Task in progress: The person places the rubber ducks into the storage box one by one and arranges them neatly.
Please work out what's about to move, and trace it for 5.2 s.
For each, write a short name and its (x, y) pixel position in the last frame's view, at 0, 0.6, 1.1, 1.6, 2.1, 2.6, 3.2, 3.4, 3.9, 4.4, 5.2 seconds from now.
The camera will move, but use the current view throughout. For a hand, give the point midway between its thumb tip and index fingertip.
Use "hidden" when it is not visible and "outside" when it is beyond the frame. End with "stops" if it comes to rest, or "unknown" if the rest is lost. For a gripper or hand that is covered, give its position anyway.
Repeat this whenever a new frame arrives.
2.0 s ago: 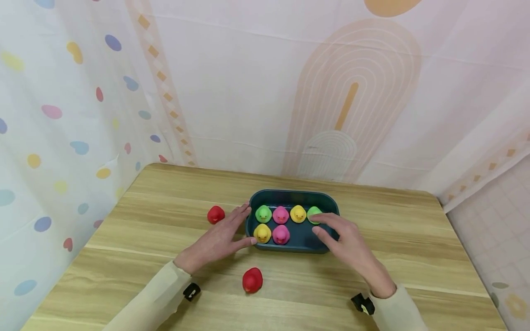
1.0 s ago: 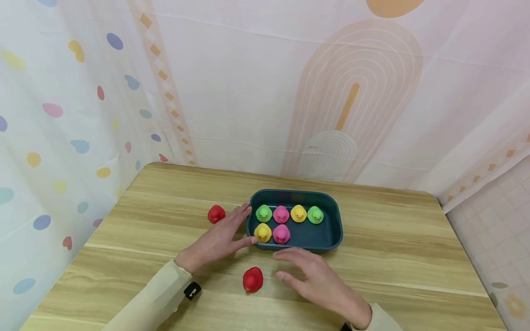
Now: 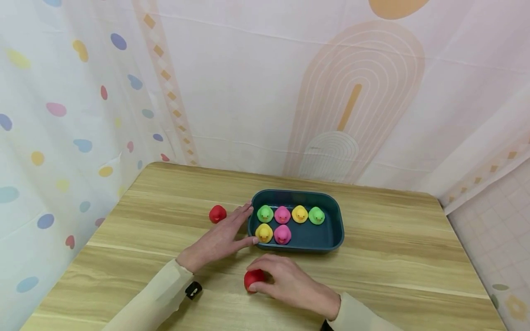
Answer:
red rubber duck: (254, 279) (255, 283) (259, 279) (265, 268) (273, 256) (282, 244) (291, 235) (294, 233) (299, 230) stops
right hand: (236, 277) (235, 284) (242, 279) (249, 268) (258, 256) (269, 244) (279, 234) (282, 231) (286, 227) stops

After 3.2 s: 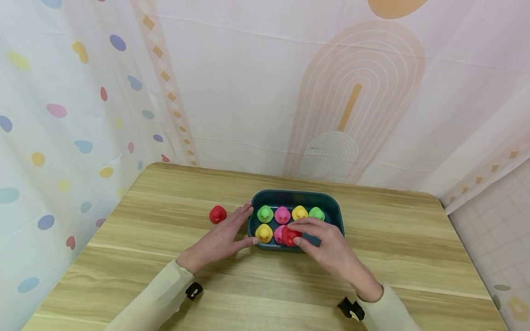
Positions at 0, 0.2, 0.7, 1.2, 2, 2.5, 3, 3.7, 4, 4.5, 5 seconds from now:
red rubber duck: (291, 235) (294, 234) (299, 231) (301, 230) (301, 233) stops
right hand: (279, 234) (282, 231) (286, 227) (289, 227) (288, 230) (288, 233) (288, 233) (287, 233) (288, 227) (301, 221) (319, 221)

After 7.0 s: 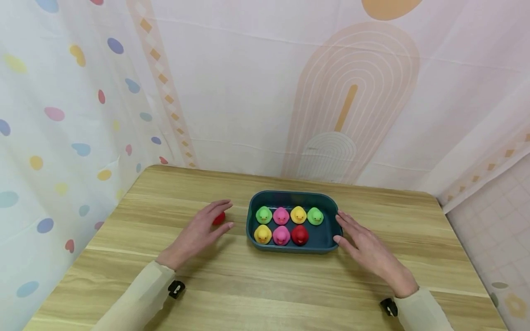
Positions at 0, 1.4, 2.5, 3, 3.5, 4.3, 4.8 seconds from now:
red rubber duck: (217, 217) (217, 221) (237, 221) (249, 221) (266, 221) (290, 227) hidden
left hand: (221, 213) (208, 220) (225, 223) (238, 223) (256, 223) (277, 228) unknown

